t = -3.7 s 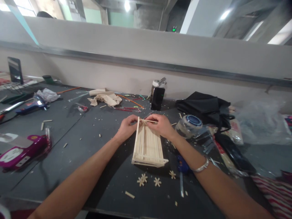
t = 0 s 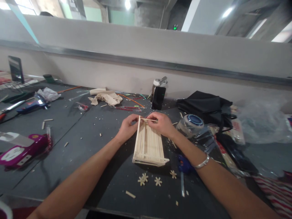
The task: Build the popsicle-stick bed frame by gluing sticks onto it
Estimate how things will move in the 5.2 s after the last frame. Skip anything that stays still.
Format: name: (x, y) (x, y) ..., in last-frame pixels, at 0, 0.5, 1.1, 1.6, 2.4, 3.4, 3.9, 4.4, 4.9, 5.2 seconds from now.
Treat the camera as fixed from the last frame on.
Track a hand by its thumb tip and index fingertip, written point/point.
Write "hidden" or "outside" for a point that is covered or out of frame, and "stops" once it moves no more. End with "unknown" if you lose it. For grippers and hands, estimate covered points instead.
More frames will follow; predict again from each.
blue hot glue gun: (184, 165) (184, 165) (184, 165) (184, 165) (184, 165) (186, 165) (226, 169) (190, 125) (173, 132) (168, 134)
right hand: (148, 121)/(147, 121) (148, 121)/(147, 121) (148, 121)/(146, 121) (148, 121)/(146, 121) (164, 124)/(162, 121) (199, 176)/(194, 162) (214, 174)/(209, 167) (178, 131)/(173, 129) (165, 137)/(162, 134) (162, 137)/(163, 137)

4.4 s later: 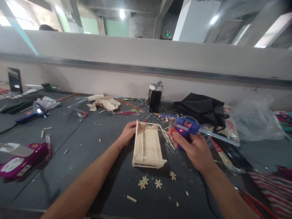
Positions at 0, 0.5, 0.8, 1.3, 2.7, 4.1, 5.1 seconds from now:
blue hot glue gun: (184, 127) (170, 135) (166, 137) (163, 136) (162, 136) (165, 135) (166, 135)
right hand: (174, 133)/(169, 132) (162, 139)/(160, 137) (159, 140)/(161, 140) (156, 138)/(159, 139) (155, 139)/(158, 140) (158, 139)/(159, 137) (159, 138)/(159, 137)

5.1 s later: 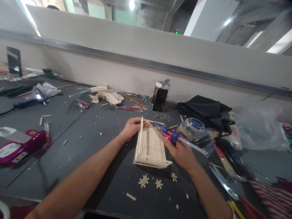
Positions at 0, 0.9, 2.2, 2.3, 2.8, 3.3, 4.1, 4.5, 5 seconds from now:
blue hot glue gun: (171, 134) (175, 135) (167, 134) (167, 134) (168, 134) (170, 135) (176, 135) (175, 135) (193, 136)
right hand: (163, 138)/(163, 136) (167, 138)/(165, 135) (161, 137)/(162, 138) (160, 137)/(162, 138) (161, 137)/(163, 139) (162, 137)/(163, 138) (168, 139)/(165, 137) (168, 139)/(165, 136) (179, 138)/(173, 135)

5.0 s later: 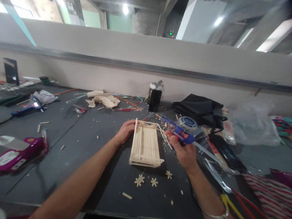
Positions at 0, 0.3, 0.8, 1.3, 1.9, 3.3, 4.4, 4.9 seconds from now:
blue hot glue gun: (182, 134) (191, 140) (187, 168) (181, 163) (178, 164) stops
left hand: (139, 128)/(143, 124) (138, 129)/(144, 123) (140, 125)/(143, 121) (145, 127)/(145, 123) (144, 126)/(145, 123) (145, 127)/(146, 124) (116, 138)/(116, 135) (111, 178)/(114, 174)
right hand: (171, 136)/(166, 134) (180, 142)/(181, 137) (187, 173)/(189, 165) (183, 169)/(182, 159) (156, 127)/(156, 120) (153, 126)/(151, 125) outside (163, 185)/(156, 176)

